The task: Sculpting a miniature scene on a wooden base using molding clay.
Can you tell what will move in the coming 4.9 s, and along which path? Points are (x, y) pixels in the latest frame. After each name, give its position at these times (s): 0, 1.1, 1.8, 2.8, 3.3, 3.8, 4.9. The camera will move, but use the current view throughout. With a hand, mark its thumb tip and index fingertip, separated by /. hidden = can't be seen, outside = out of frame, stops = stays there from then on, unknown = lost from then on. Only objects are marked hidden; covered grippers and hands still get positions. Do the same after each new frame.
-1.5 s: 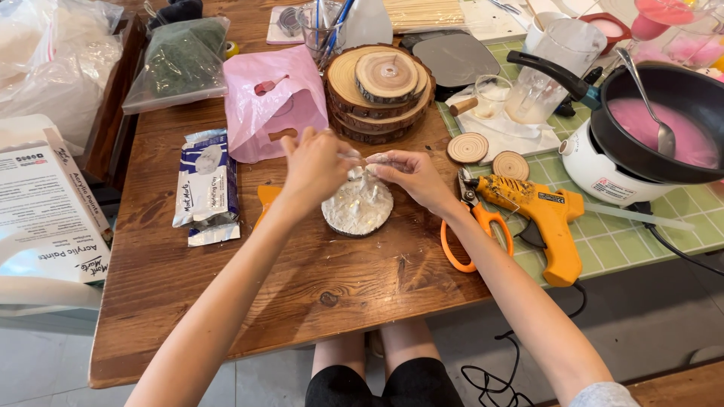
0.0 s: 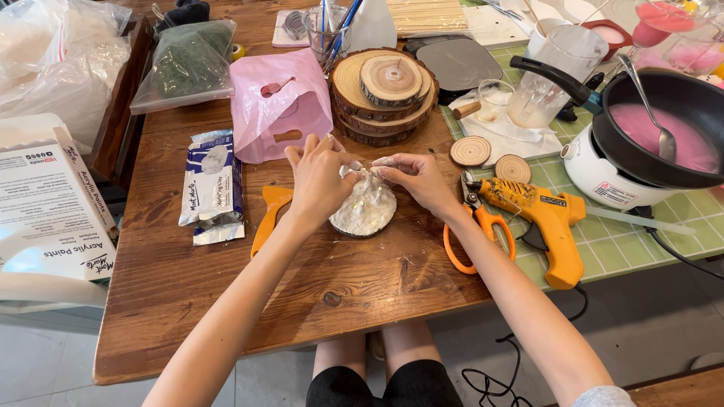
small lump of white modelling clay: hidden hidden hidden hidden (226, 235) (316, 263) (329, 129)
left hand: (357, 178)/(357, 165) (210, 231)/(197, 227) (203, 221)/(204, 223) (191, 217)/(191, 216) (232, 232)/(238, 232) (313, 261)/(313, 265) (331, 146)/(328, 125)
right hand: (381, 171)/(375, 164) (293, 260)/(288, 257) (260, 273)/(254, 267) (276, 274)/(270, 270) (285, 264)/(282, 223) (331, 275)/(328, 258) (336, 130)/(324, 140)

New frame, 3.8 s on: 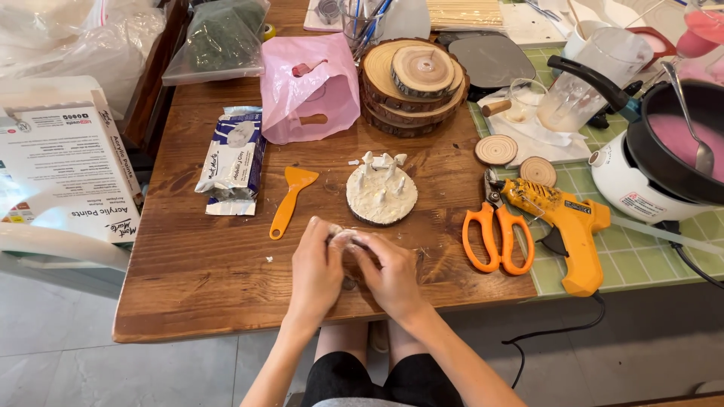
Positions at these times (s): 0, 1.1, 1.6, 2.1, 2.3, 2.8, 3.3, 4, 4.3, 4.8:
small lump of white modelling clay: (342, 235) (366, 103) (370, 139) (367, 141) (308, 113) (343, 120) (349, 131) (366, 132) stops
left hand: (339, 233)/(338, 237) (368, 120)/(367, 98) (356, 142)/(362, 134) (356, 145)/(356, 143) (314, 122)/(324, 136) (348, 122)/(354, 114) (353, 128)/(357, 131) (365, 136)/(371, 124) (354, 143)/(361, 128) (365, 142)/(361, 134)
right hand: (355, 248)/(353, 231) (372, 105)/(358, 115) (379, 139)/(371, 152) (377, 141)/(369, 148) (389, 122)/(382, 130) (398, 126)/(392, 126) (386, 130)/(379, 130) (378, 130)/(376, 117) (378, 128)/(386, 94) (377, 134)/(374, 111)

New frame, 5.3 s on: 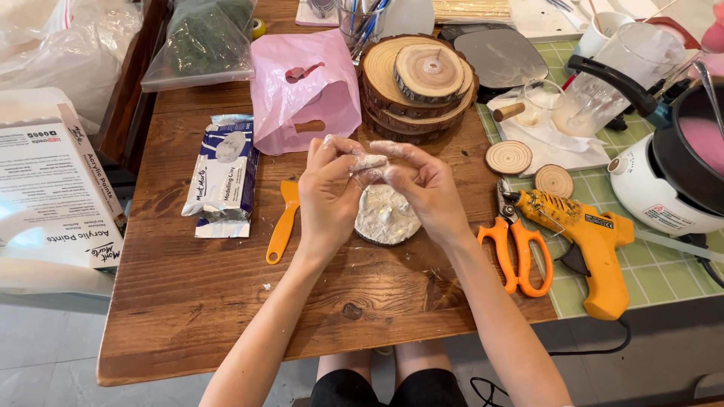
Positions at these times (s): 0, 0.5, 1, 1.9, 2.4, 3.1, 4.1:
small lump of white modelling clay: (371, 165) (371, 165) (353, 156) (372, 163) (370, 176) (374, 182) (378, 178)
left hand: (363, 175)/(374, 161) (375, 169)/(374, 149) (359, 156)/(361, 152) (365, 167)/(373, 161) (371, 177)/(373, 177) (369, 182)/(372, 178) (374, 188)/(375, 174)
right hand: (385, 173)/(375, 146) (385, 166)/(382, 168) (390, 156)/(384, 135) (391, 162)/(379, 153) (389, 183)/(379, 171) (388, 189)/(380, 180) (397, 187)/(386, 175)

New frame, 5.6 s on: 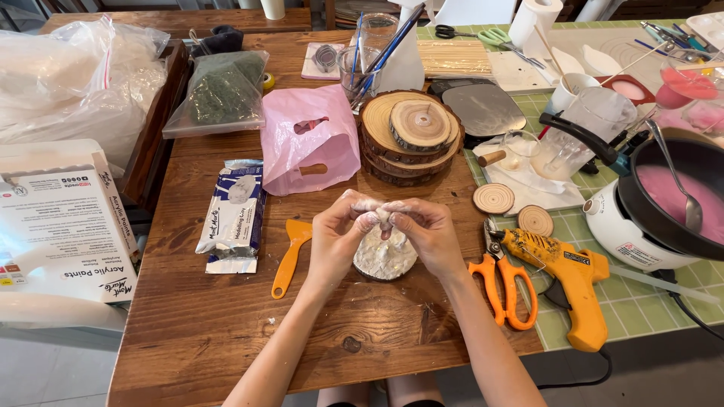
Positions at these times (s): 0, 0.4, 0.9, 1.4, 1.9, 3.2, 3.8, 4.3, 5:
small lump of white modelling clay: (381, 213) (379, 213) (380, 215) (365, 210) (378, 207) (375, 207) (375, 205) (377, 207) (381, 212)
left hand: (378, 216)/(383, 205) (379, 216)/(381, 210) (380, 219)/(384, 217) (372, 213)/(376, 213) (374, 214)/(379, 206) (369, 216)/(366, 212) (373, 214)/(367, 205) (377, 216)/(368, 212) (376, 220)/(370, 214)
right hand: (393, 219)/(385, 209) (394, 215)/(387, 199) (405, 213)/(388, 203) (395, 215)/(390, 190) (392, 215)/(385, 207) (391, 220)/(386, 204) (391, 215)/(387, 201) (391, 216)/(389, 203) (401, 207)/(392, 189)

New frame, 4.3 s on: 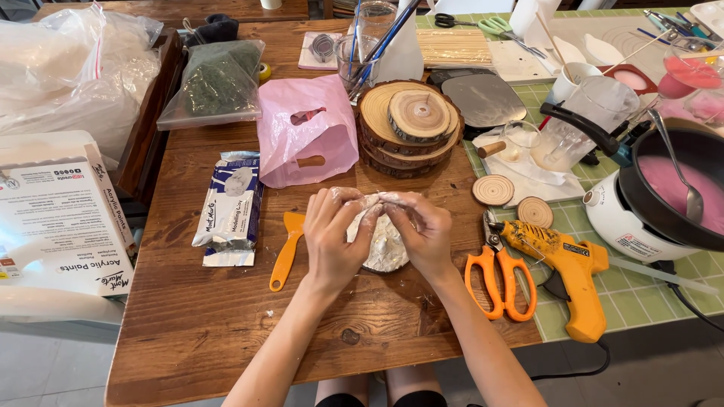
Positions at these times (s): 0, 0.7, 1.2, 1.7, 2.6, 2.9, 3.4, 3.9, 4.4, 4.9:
small lump of white modelling clay: (374, 201) (379, 207) (353, 196) (377, 201) (382, 205) (381, 206) (375, 202) (379, 199) (377, 202) (359, 193)
left hand: (375, 210)/(366, 207) (374, 214)/(368, 208) (371, 210)/(362, 194) (378, 211)/(378, 199) (368, 221)/(371, 214) (373, 217)/(374, 206) (370, 212)/(366, 205) (378, 214)/(374, 202) (371, 212)/(366, 204) (355, 194)/(362, 193)

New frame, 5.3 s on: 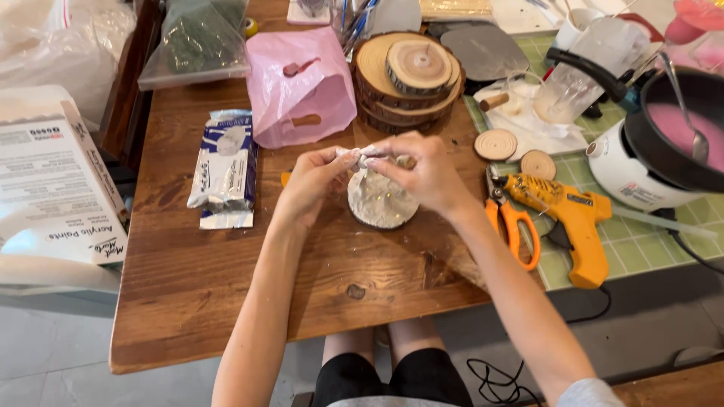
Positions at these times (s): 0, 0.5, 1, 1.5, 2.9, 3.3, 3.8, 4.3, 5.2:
left hand: (351, 154)/(357, 161) (359, 164)/(362, 160) (360, 167)/(358, 164) (348, 181)/(344, 168) (355, 184)/(350, 174) (348, 180)/(349, 175) (347, 177)/(346, 175) (348, 181)/(346, 178) (350, 183)/(347, 177)
right hand: (373, 168)/(370, 151) (373, 168)/(375, 159) (370, 169)/(376, 161) (358, 179)/(371, 166) (359, 170)/(362, 159) (360, 169)/(363, 155) (361, 170)/(363, 161) (361, 172)/(364, 163) (364, 182)/(364, 155)

